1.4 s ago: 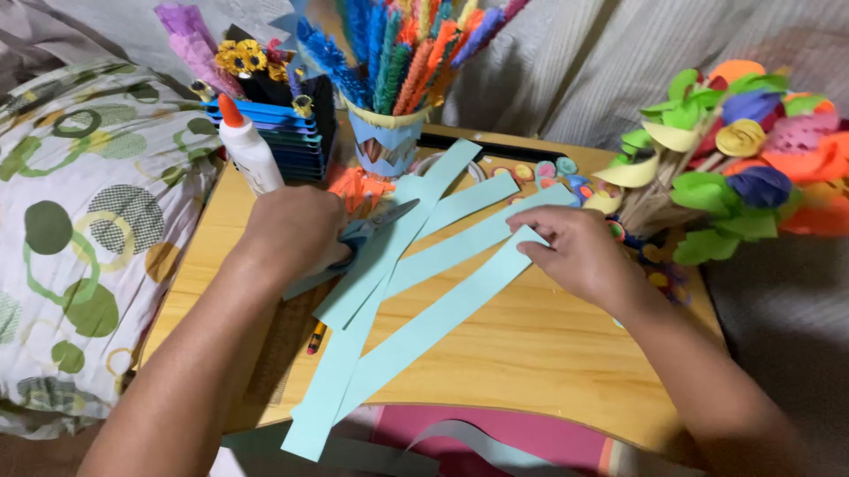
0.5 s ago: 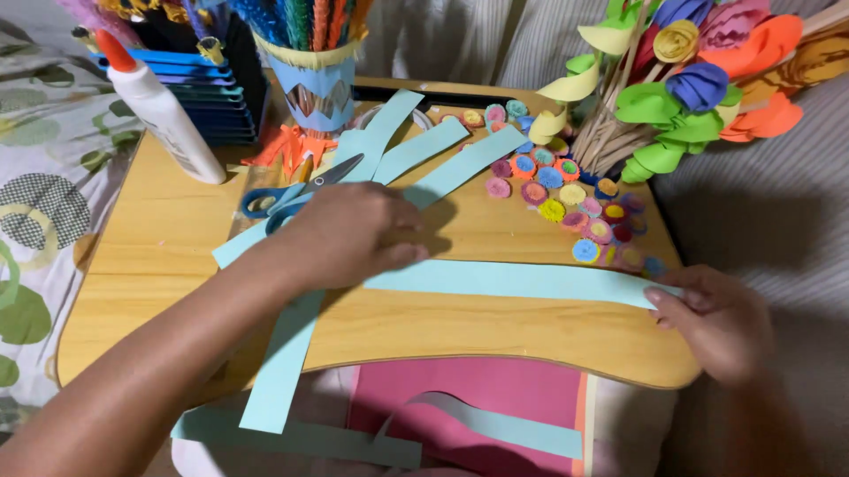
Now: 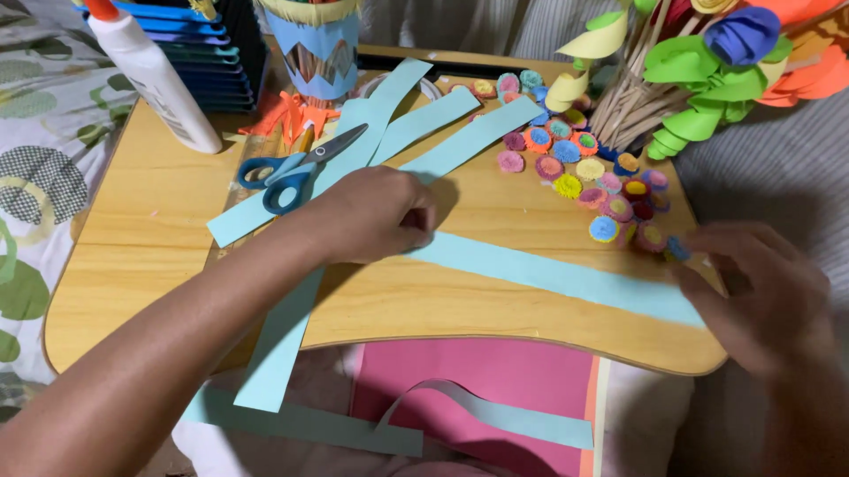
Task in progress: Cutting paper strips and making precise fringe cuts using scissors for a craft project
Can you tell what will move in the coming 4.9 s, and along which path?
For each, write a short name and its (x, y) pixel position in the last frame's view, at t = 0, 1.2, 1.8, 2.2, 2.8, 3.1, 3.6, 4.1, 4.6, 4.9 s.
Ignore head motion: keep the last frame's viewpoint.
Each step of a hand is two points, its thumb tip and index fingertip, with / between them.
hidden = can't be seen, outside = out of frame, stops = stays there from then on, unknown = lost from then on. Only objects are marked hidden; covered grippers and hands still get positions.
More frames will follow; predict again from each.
light blue paper strip: (544, 273) (473, 224) (458, 216) (468, 224) (463, 227) stops
left hand: (421, 236)/(418, 244) (400, 204)/(401, 196) (387, 198)/(394, 188) (380, 200)/(386, 203) (365, 201)/(384, 206) (364, 204)/(382, 212) (367, 199)/(385, 199) (368, 200)/(384, 209) stops
right hand: (679, 270)/(687, 244) (458, 214)/(446, 204) (457, 214)/(445, 202) (489, 231)/(471, 215) (499, 235)/(460, 225) (502, 236)/(458, 230) stops

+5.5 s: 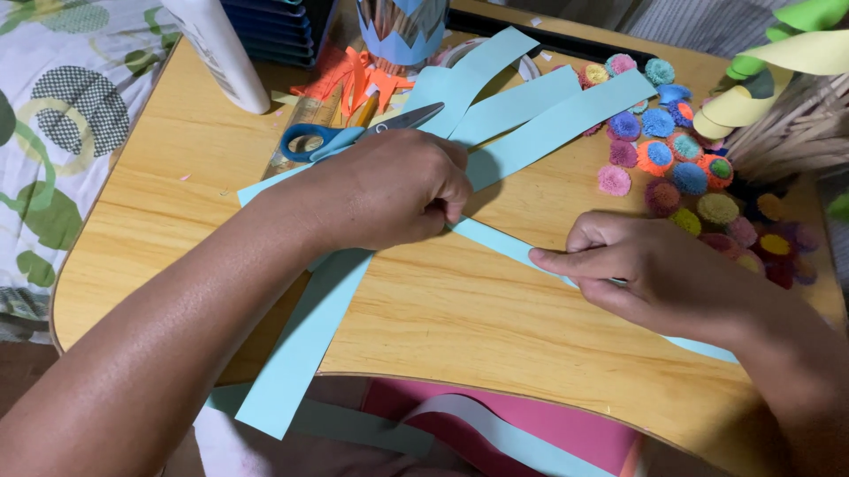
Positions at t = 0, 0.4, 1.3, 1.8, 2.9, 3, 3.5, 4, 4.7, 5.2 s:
left hand: (430, 210)/(447, 227) (441, 210)/(453, 225) (441, 208)/(453, 223) (424, 205)/(455, 219) (431, 217)/(419, 219) (426, 211)/(418, 215) (473, 214)/(427, 206) (481, 212)/(438, 203) (470, 198)/(441, 208) (471, 220)/(460, 180)
right hand: (587, 277)/(531, 259) (587, 276)/(531, 259) (585, 278)/(532, 259) (586, 277)/(532, 261) (566, 286)/(527, 258) (574, 288)/(526, 259) (575, 286)/(524, 258) (589, 298)/(532, 263) (587, 299)/(536, 269) (601, 302)/(549, 276)

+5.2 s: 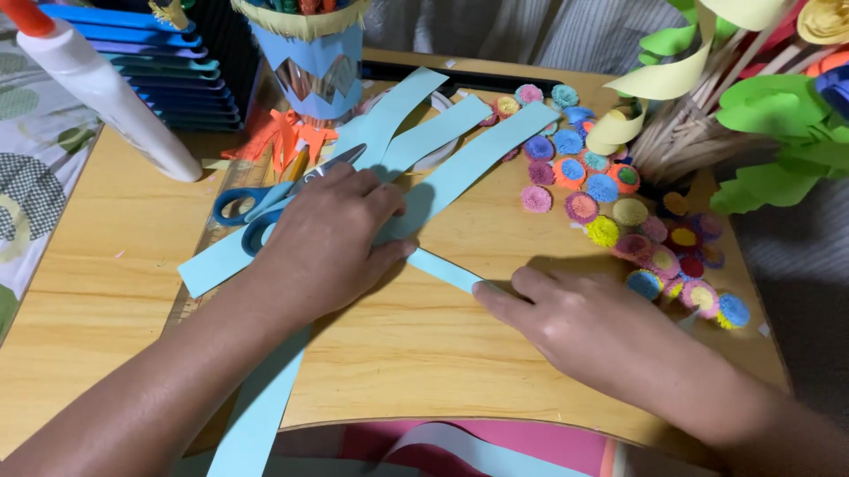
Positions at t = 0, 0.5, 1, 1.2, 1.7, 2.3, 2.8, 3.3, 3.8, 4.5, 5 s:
light blue paper strip: (467, 282) (465, 287) (459, 276) (455, 273) (454, 268) (465, 267) (465, 268) (466, 270) (471, 273) (480, 278) (480, 276)
left hand: (409, 249)/(394, 214) (400, 255)/(377, 245) (382, 222)/(390, 228) (386, 215)/(388, 212) (393, 219)/(382, 187) (371, 224)/(380, 226) (393, 249)/(411, 227) (387, 252)/(413, 227) (400, 266)/(436, 228) (405, 265)/(435, 231) (408, 260)/(438, 228)
right hand: (537, 308)/(487, 291) (524, 326)/(482, 296) (527, 324)/(475, 289) (529, 319)/(470, 283) (521, 309)/(470, 277) (516, 305)/(478, 267) (529, 306)/(483, 270) (528, 306)/(484, 274) (516, 297)/(481, 277) (509, 294)/(481, 283) (546, 307)/(488, 276)

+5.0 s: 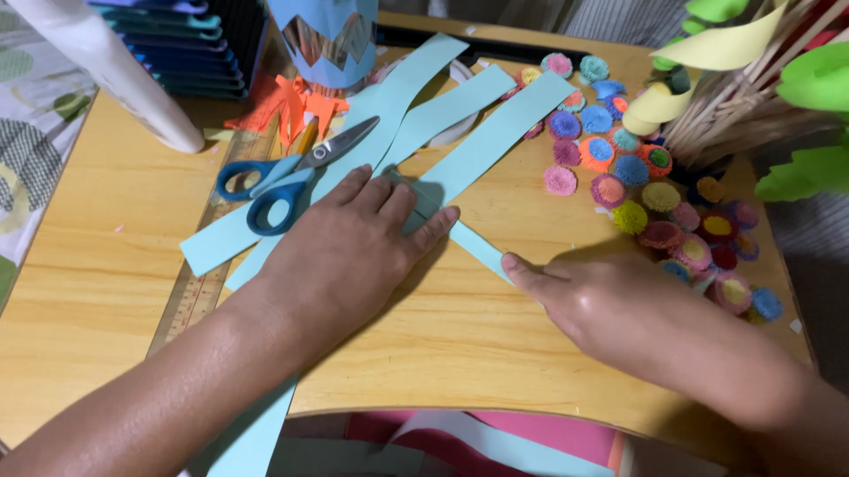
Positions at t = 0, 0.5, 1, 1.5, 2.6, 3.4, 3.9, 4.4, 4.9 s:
light blue paper strip: (497, 262) (487, 248) (514, 270) (506, 264) (505, 271) (512, 291) (463, 214) (495, 162) (501, 154)
left hand: (423, 244)/(455, 211) (414, 219)/(439, 184) (439, 246)/(472, 218) (433, 243)/(468, 218) (425, 224)/(431, 206) (442, 204)/(455, 201) (426, 149)/(445, 77) (473, 205)/(465, 212) (478, 220)/(471, 224)
right hand: (566, 296)/(505, 262) (526, 276)/(492, 245) (544, 281)/(512, 241) (563, 289)/(513, 251) (500, 301)/(502, 269) (490, 263)/(483, 261) (478, 217)/(477, 182) (495, 176)/(517, 131) (494, 190)/(524, 117)

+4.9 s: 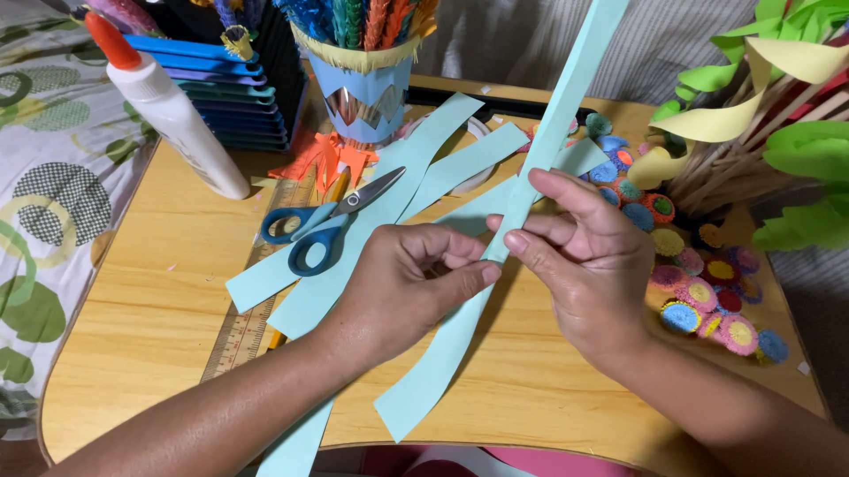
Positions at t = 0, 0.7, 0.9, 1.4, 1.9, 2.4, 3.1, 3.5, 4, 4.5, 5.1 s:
light blue paper strip: (517, 212) (520, 207) (541, 200) (538, 193) (481, 316) (475, 308) (474, 296) (475, 292) (469, 309) (467, 323) (506, 252)
left hand: (497, 271)/(490, 274) (488, 271)/(487, 286) (490, 279)/(486, 297) (484, 291)/(481, 310) (471, 229)/(432, 262) (452, 209)/(425, 251) (446, 205)/(417, 248) (450, 207)/(420, 251) (433, 192)/(413, 234) (412, 170)/(426, 220) (430, 180)/(446, 233)
right hand: (511, 242)/(537, 179) (509, 240)/(543, 181) (527, 223)/(576, 149) (533, 223)/(564, 152) (480, 285)/(483, 193) (468, 298)/(476, 207) (474, 305)/(463, 270) (480, 307)/(468, 267) (473, 323)/(459, 268) (470, 336)/(447, 268) (503, 269)/(509, 191)

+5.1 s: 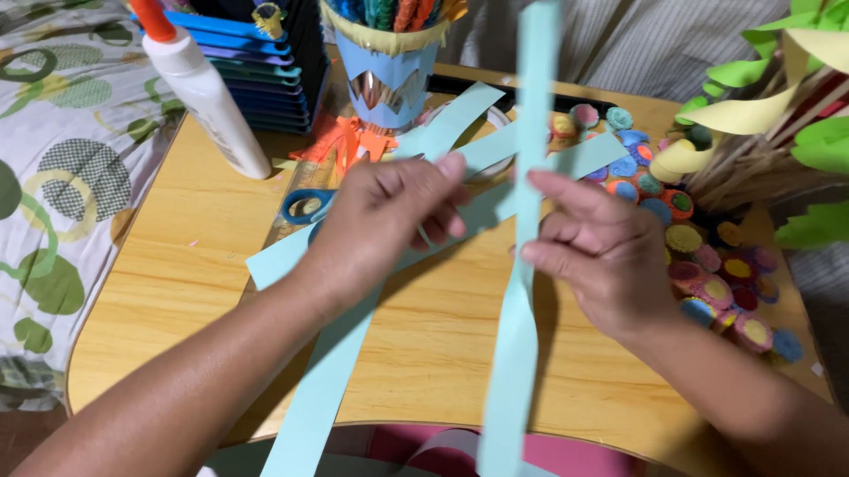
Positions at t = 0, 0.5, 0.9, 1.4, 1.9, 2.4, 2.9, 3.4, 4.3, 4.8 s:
light blue paper strip: (527, 238) (557, 199) (559, 193) (560, 191) (562, 190) (564, 188) (542, 184) (544, 182) (546, 169) (570, 146)
left hand: (459, 160)/(470, 215) (534, 275)/(507, 287) (527, 280)/(472, 300) (520, 277)/(471, 312) (517, 276)/(469, 312) (515, 276)/(502, 308) (512, 269)/(482, 301) (512, 272)/(454, 297) (507, 267)/(502, 293) (516, 276)/(475, 290)
right hand: (523, 255)/(532, 178) (539, 240)/(599, 140) (537, 244)/(601, 139) (536, 246)/(605, 141) (534, 246)/(605, 142) (531, 243)/(556, 211) (516, 248)/(541, 158) (520, 244)/(551, 149) (517, 237)/(526, 191) (524, 236)/(560, 148)

